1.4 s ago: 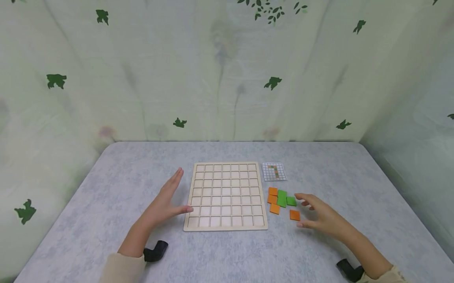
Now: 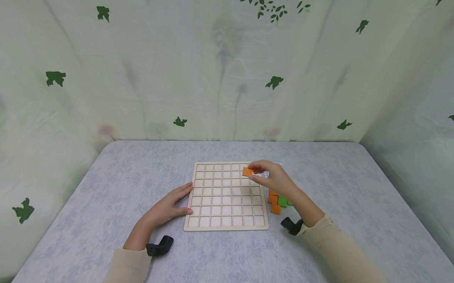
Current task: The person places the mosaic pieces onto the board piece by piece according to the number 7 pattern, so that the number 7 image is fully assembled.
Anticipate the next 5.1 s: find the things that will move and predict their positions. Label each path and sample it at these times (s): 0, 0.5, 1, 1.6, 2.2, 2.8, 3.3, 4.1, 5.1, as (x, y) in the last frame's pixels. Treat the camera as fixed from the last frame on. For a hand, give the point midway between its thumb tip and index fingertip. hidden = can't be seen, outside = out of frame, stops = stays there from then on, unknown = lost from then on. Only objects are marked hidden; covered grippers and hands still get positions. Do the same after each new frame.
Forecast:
orange square tile: (248, 171) (221, 168) (220, 174) stops
green square tile: (289, 203) (289, 203) (289, 203) (289, 203) (289, 203) (292, 202) (277, 180) (229, 167) (226, 173)
right hand: (242, 173) (214, 168) (213, 174) (217, 168) (267, 180) (285, 202) (270, 181) (223, 166) (221, 169)

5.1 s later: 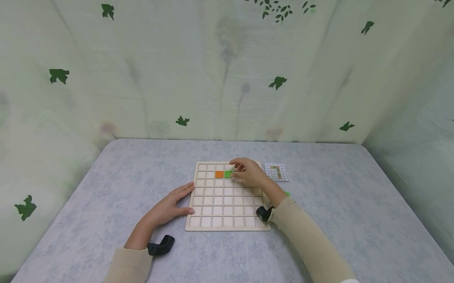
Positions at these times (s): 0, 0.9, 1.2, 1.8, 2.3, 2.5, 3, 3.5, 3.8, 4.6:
orange square tile: (275, 192) (275, 192) (274, 190) (270, 181) (238, 162) (237, 167) (237, 173) stops
right hand: (223, 169) (267, 187) (266, 189) (260, 181) (231, 162) (229, 166) (229, 173) (247, 166) (270, 180) (275, 193)

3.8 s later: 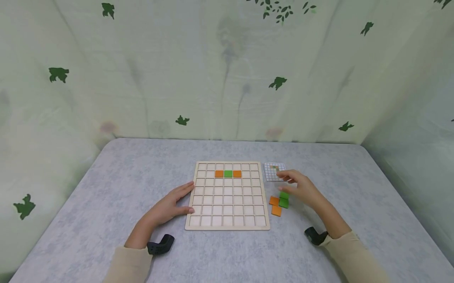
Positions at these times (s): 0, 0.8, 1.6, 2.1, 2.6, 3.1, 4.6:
green square tile: (284, 196) (284, 193) (252, 169) (238, 178) (237, 182) stops
orange square tile: (274, 201) (274, 201) (274, 201) (274, 201) (274, 201) (274, 201) (258, 190)
right hand: (270, 181) (276, 193) (244, 170) (230, 177) (229, 181) (251, 177) (249, 190)

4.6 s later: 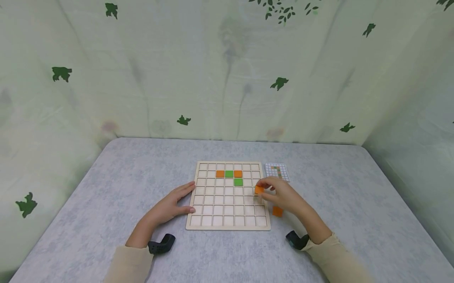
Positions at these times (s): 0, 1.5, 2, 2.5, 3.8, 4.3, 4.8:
orange square tile: (259, 190) (239, 191) stops
green square tile: (284, 205) (284, 205) (284, 205) (283, 202) (239, 200) stops
right hand: (250, 190) (253, 186) (275, 201) (276, 202) (233, 199) (259, 199) (268, 211)

